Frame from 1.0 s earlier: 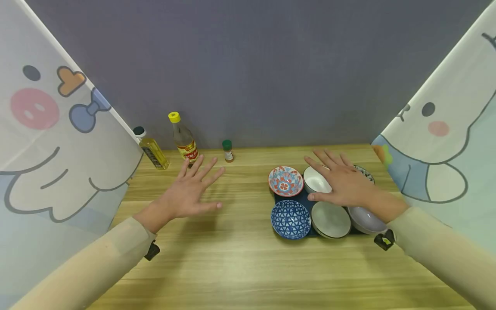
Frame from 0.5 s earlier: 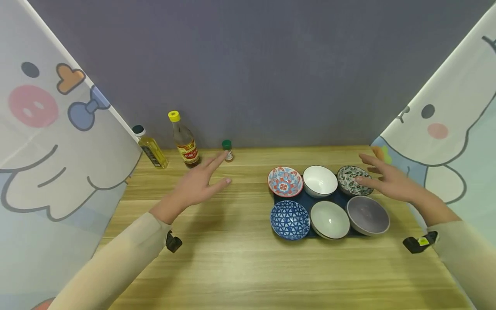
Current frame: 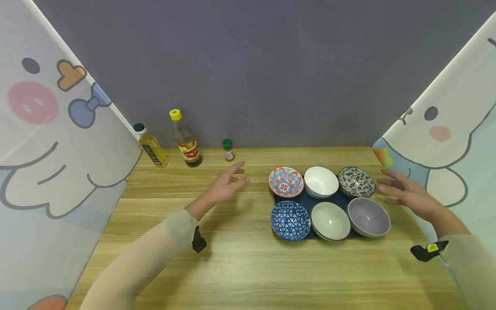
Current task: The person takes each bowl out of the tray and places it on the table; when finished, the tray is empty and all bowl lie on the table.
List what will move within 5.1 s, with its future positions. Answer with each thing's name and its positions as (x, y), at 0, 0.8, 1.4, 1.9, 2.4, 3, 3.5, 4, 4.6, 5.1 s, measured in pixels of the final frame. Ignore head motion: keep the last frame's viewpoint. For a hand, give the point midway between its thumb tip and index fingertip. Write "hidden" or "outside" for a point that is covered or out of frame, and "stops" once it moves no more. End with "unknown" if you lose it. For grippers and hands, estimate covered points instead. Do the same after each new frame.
red and blue floral bowl: (286, 183) (286, 183) (286, 182) (285, 182) (284, 181) (266, 179) (254, 182) (247, 182) stops
white bowl with dark rim: (321, 183) (321, 183) (321, 183) (321, 183) (316, 182) (311, 182) (303, 182) (299, 182) stops
black and white leaf-patterned bowl: (357, 183) (357, 183) (357, 183) (355, 182) (350, 181) (346, 181) (337, 182) (334, 183) stops
left hand: (246, 171) (267, 178) (273, 180) (272, 179) (270, 176) (251, 175) (238, 178) (231, 181) (229, 180) (237, 165)
right hand: (388, 179) (382, 192) (381, 193) (380, 192) (378, 188) (371, 188) (364, 190) (361, 193) (362, 189) (367, 188)

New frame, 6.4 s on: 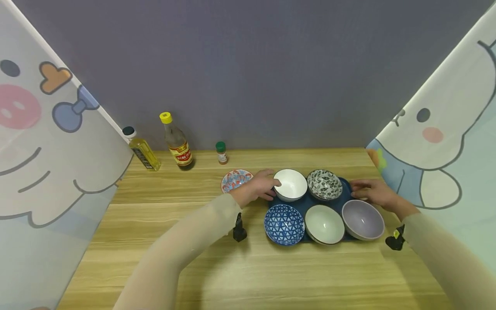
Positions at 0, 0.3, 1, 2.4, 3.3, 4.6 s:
white bowl with dark rim: (290, 185) (290, 185) (290, 185) (248, 173) (201, 179) (202, 186)
left hand: (278, 179) (278, 181) (278, 181) (229, 170) (181, 179) (185, 187)

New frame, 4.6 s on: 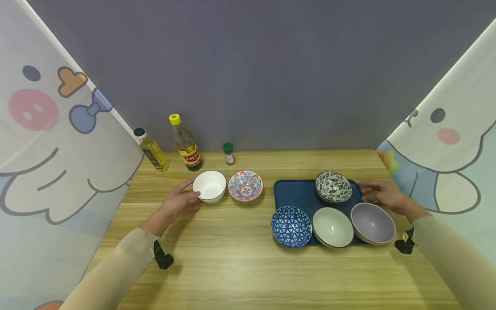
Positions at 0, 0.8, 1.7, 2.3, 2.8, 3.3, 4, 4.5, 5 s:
black and white leaf-patterned bowl: (333, 187) (333, 187) (329, 187) (329, 186) (329, 186) (329, 186) (331, 187) (328, 186) (317, 176)
left hand: (192, 187) (186, 178) (260, 171) (298, 179) (313, 183) (318, 184) (322, 183) (318, 180) (303, 169)

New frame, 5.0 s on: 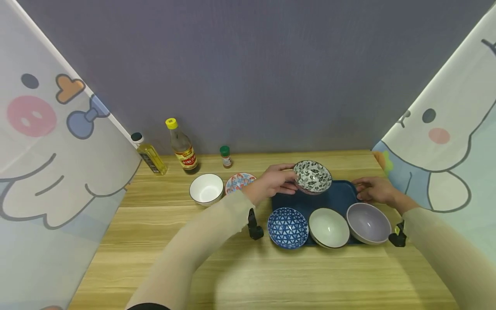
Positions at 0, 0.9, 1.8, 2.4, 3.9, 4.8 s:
black and white leaf-patterned bowl: (312, 177) (246, 168) (176, 180) (162, 194) stops
left hand: (299, 171) (227, 165) (154, 183) (140, 198) (135, 200) (219, 200)

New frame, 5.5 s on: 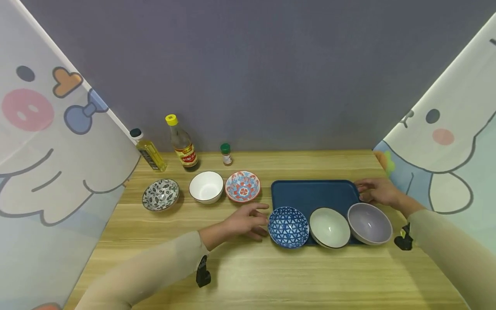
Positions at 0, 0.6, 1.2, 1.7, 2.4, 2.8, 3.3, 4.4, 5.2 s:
blue triangle-patterned bowl: (288, 227) (289, 227) (289, 228) (289, 228) (286, 225) (271, 225) (252, 225) stops
left hand: (269, 218) (276, 224) (276, 224) (275, 223) (272, 221) (256, 221) (238, 223) (230, 224) (230, 203)

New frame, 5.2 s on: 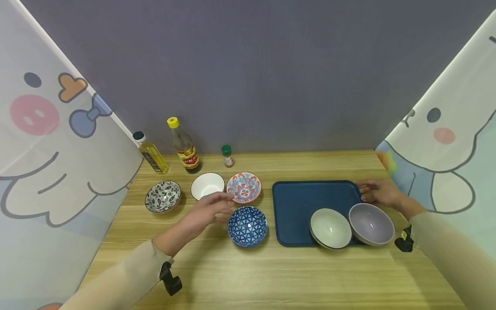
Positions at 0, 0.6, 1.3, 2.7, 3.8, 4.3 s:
pale green bowl: (331, 228) (331, 228) (331, 228) (331, 229) (309, 217) (271, 206)
left hand: (230, 203) (278, 201) (315, 222) (319, 222) (294, 209) (252, 200)

